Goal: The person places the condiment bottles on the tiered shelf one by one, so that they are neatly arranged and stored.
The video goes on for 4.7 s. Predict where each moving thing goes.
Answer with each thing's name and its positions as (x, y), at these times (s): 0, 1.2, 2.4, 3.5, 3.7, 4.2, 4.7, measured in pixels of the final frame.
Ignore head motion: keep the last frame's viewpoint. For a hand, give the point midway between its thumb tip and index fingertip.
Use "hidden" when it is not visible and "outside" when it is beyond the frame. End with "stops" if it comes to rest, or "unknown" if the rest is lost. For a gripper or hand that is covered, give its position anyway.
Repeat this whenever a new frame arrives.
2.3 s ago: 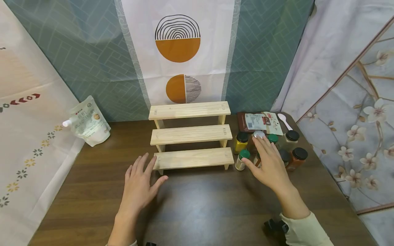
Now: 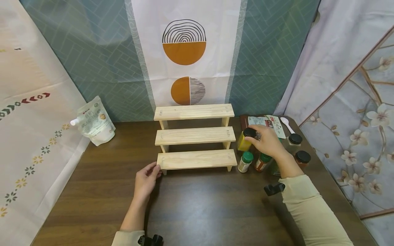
yellow spice jar with black lid: (246, 139) (240, 118) (204, 107) (177, 102) (173, 101) stops
right hand: (245, 133) (238, 108) (199, 96) (171, 91) (165, 91) (165, 89) (178, 96)

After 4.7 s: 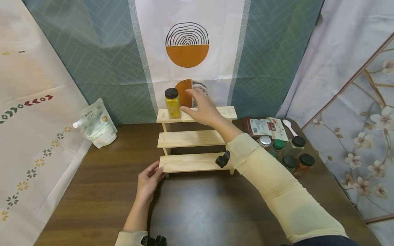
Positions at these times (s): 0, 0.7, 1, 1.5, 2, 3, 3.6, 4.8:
brown spice jar with silver lid: (263, 143) (263, 143) (263, 143) (263, 143) (263, 143) (263, 146) (263, 144) (255, 113)
right hand: (182, 98) (209, 112) (217, 117) (236, 122) (253, 128) (261, 141) (261, 137) (253, 104)

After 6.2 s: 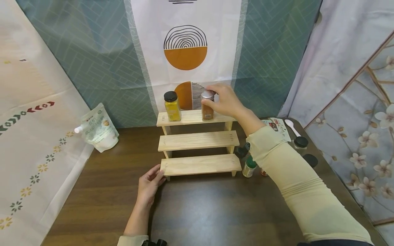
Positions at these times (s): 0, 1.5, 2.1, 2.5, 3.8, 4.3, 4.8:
brown spice jar with silver lid: (207, 105) (199, 104) stops
right hand: (202, 96) (210, 101) (227, 111) (236, 118) (274, 136) (277, 143) (276, 145)

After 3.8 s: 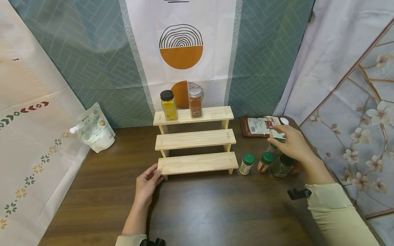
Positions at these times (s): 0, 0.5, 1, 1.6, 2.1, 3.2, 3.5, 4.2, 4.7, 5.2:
small spice bottle with green cap: (273, 148) (273, 147) (273, 146) (271, 135) (261, 124) (238, 104) (228, 102) (220, 101) stops
right hand: (269, 134) (273, 140) (272, 143) (271, 129) (261, 116) (238, 94) (227, 94) (216, 96) (229, 102) (241, 113)

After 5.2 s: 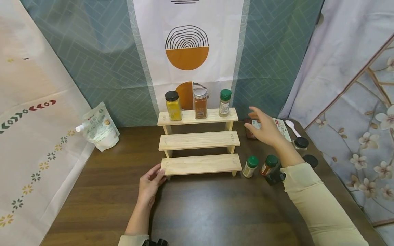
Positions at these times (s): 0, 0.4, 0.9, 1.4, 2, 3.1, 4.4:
beige spice jar with black lid: (299, 146) (299, 146) hidden hidden (293, 150) (295, 146) (269, 133)
right hand: (246, 115) (255, 123) (275, 125) (288, 128) (294, 133) (294, 138) (268, 125)

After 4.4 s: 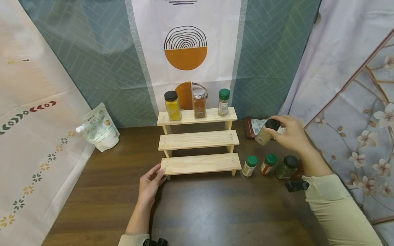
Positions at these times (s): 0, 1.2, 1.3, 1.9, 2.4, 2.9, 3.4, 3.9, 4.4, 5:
beige spice jar with black lid: (267, 132) (226, 130) (222, 130) (204, 130) (191, 129) (180, 131) (173, 132) stops
right hand: (266, 124) (222, 121) (218, 121) (200, 122) (185, 120) (173, 123) (166, 123) (164, 124) (182, 126) (212, 130)

